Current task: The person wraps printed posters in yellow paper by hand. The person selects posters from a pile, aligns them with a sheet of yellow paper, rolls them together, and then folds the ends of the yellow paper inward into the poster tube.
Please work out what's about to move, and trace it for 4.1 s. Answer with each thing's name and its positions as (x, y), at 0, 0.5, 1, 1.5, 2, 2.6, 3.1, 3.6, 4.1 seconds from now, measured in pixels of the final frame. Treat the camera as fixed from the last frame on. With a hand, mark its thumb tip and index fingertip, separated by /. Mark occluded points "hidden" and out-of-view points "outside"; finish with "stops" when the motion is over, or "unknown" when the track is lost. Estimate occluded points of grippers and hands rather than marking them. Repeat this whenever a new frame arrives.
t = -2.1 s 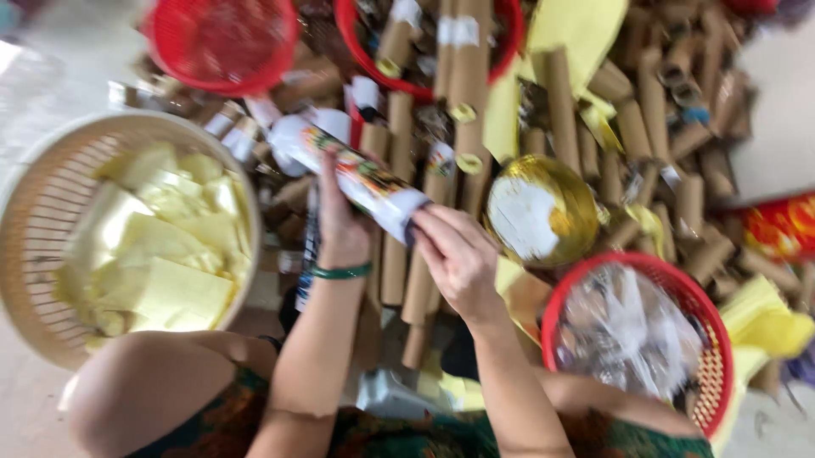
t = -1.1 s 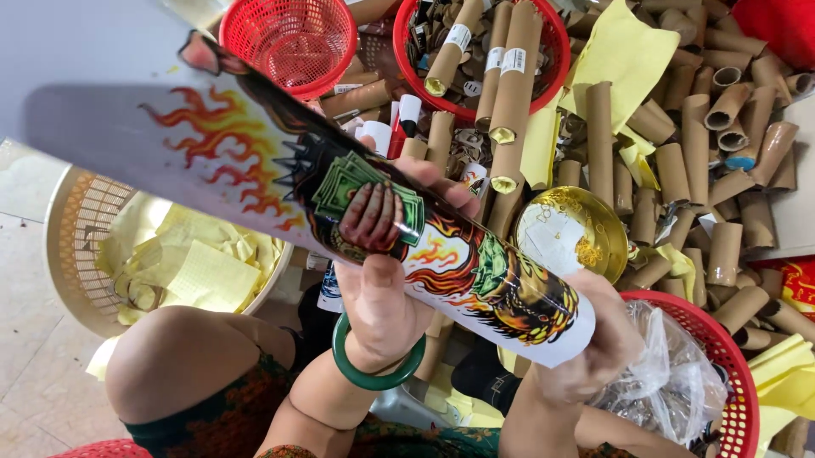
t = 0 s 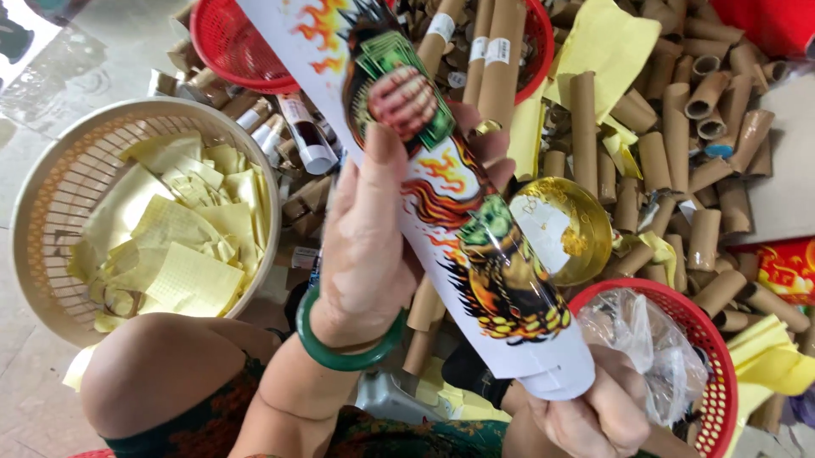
rolled poster with pig and flames print: (433, 165) (430, 123) (410, 122) (431, 132) (399, 164) (412, 191) (467, 163) (375, 164) (440, 300)
yellow wrapping paper sheet: (537, 297) (537, 297) (537, 297) (537, 297) (537, 297) (514, 298) (582, 200) (517, 260) (466, 308)
left hand: (373, 131)/(436, 104) (404, 128)/(420, 83) (389, 94)/(407, 78) (445, 154)/(441, 86) (435, 178)/(395, 156) (429, 212)/(416, 185) (488, 176)/(483, 123) (429, 187)/(374, 63) (441, 323)/(474, 266)
right hand: (534, 347)/(554, 359) (519, 276)/(501, 273) (487, 284)/(461, 269) (469, 277)/(460, 246) (475, 247)/(456, 237) (488, 267)/(486, 257) (588, 143)/(584, 138) unknown

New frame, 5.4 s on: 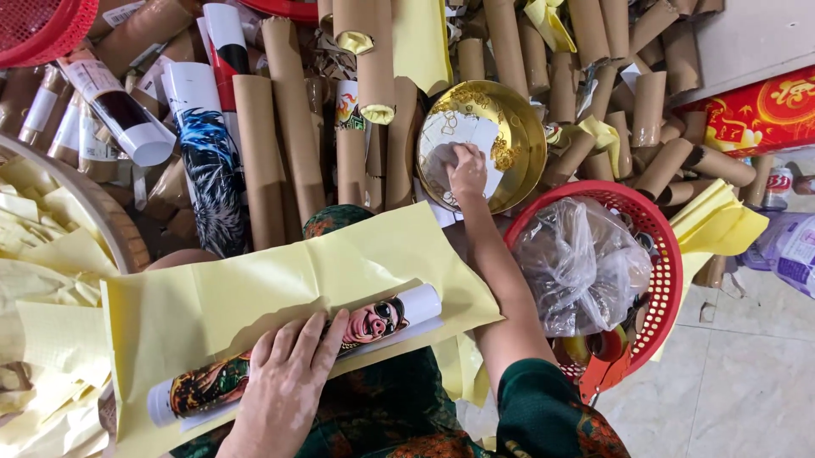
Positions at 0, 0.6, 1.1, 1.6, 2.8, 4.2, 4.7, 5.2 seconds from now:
rolled poster with pig and flames print: (299, 354) (310, 349) (309, 349) (303, 350) (299, 348) (306, 332) (316, 327) (319, 332)
yellow wrapping paper sheet: (293, 312) (303, 322) (286, 337) (289, 328) (282, 323) (301, 299) (323, 288) (325, 297)
small white printed slip: (469, 142) (454, 159) (376, 306) (357, 315) (358, 310) (474, 128) stops
left hand: (316, 366)/(338, 306) (322, 363)/(348, 305) (327, 361)/(337, 315) (335, 361)/(345, 320) (337, 361)/(341, 322) (320, 356)/(335, 308) (327, 356)/(343, 305) (326, 360)/(345, 308)
right hand: (448, 164)/(454, 148) (463, 158)/(471, 161) (371, 329)/(367, 323) (384, 295)/(379, 278) (384, 329)/(372, 309) (476, 139)/(485, 133) (435, 166)/(442, 141) (443, 153)/(450, 146)

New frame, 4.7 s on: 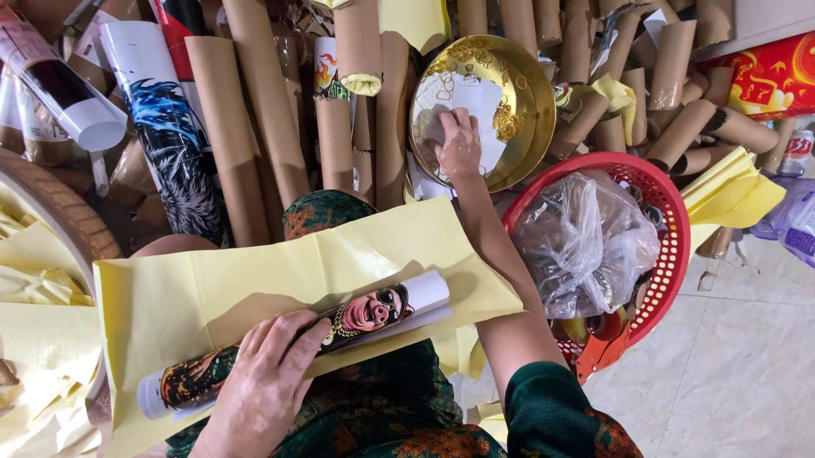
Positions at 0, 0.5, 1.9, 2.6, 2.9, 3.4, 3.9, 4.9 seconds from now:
rolled poster with pig and flames print: (295, 343) (298, 349) (296, 349) (291, 353) (295, 347) (293, 310) hidden hidden
yellow wrapping paper sheet: (299, 308) (301, 316) (292, 314) (284, 307) (295, 292) (257, 295) (281, 302) (294, 309)
small white printed slip: hidden (445, 130) (443, 111) (329, 304) (333, 300) (326, 282) hidden hidden
left hand: (309, 373)/(324, 319) (308, 378)/(326, 324) (308, 374)/(325, 327) (308, 368)/(330, 328) (296, 357)/(323, 310) (309, 340)/(310, 282) (298, 335)/(292, 292) (279, 336)/(259, 299)
right hand: (431, 145)/(439, 118) (440, 130)/(447, 122) (461, 102)/(465, 102) (332, 285)/(335, 270) (397, 223)/(407, 200) (365, 280)/(357, 254) (346, 316)/(319, 277) (354, 298)/(334, 281)

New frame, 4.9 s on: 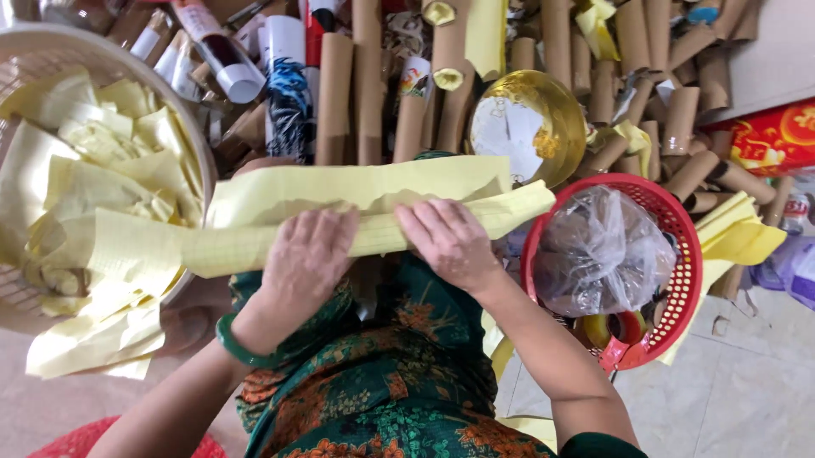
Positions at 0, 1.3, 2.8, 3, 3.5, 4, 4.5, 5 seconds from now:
yellow wrapping paper sheet: (369, 223) (370, 229) (310, 118) (294, 94) (291, 98) (244, 58) (229, 41) (235, 59)
brown cardboard tube: (409, 130) (409, 130) (409, 130) (409, 130) (409, 130) (409, 130) (400, 171) (418, 189)
left hand: (350, 248)/(348, 204) (318, 267)/(282, 218) (277, 69)/(294, 83) (286, 68)/(296, 81) (275, 64)/(286, 77) (283, 60)/(282, 68) (302, 75)/(275, 60) (267, 48)/(256, 43)
right hand: (417, 225)/(407, 202) (447, 257)/(444, 209) (369, 176)/(357, 134) (373, 164)/(372, 141) (390, 157)/(391, 149) (372, 181)/(367, 157) (390, 189)/(410, 171) (428, 203)/(414, 158)

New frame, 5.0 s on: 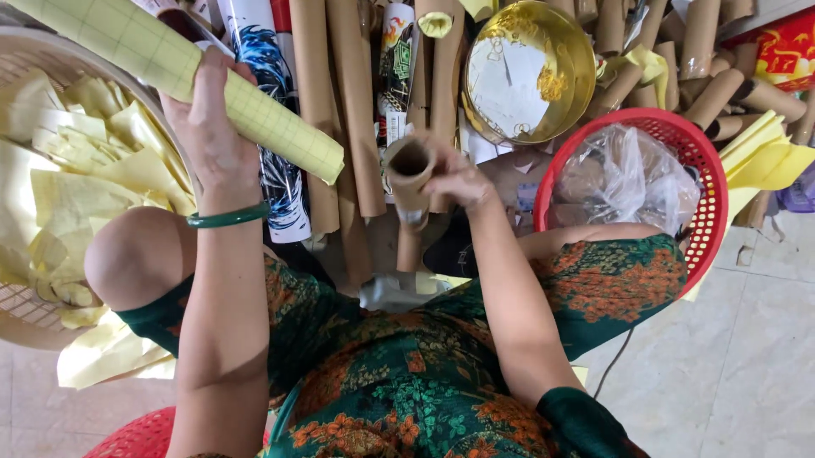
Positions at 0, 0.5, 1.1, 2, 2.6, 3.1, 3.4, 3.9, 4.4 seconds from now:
yellow wrapping paper sheet: (185, 74) (206, 82) (414, 132) (400, 228) (397, 232) (388, 246) (407, 188) outside hidden
brown cardboard tube: (410, 178) (377, 223) (390, 228) (400, 235) (397, 241) (390, 252) (395, 231) outside outside
left hand: (216, 55)/(205, 51) (232, 69)/(228, 67) (415, 218)/(407, 181) (397, 248)/(407, 203) (389, 233)/(395, 198) (377, 240)/(379, 212) (395, 245)/(390, 209) (289, 45)/(293, 15) (304, 60)/(310, 55)
right hand: (424, 189)/(403, 143) (379, 255)/(353, 203) (392, 250)/(377, 215) (415, 233)/(399, 208) (402, 234)/(398, 212) (388, 239)/(389, 230) (409, 224)/(408, 227) outside outside

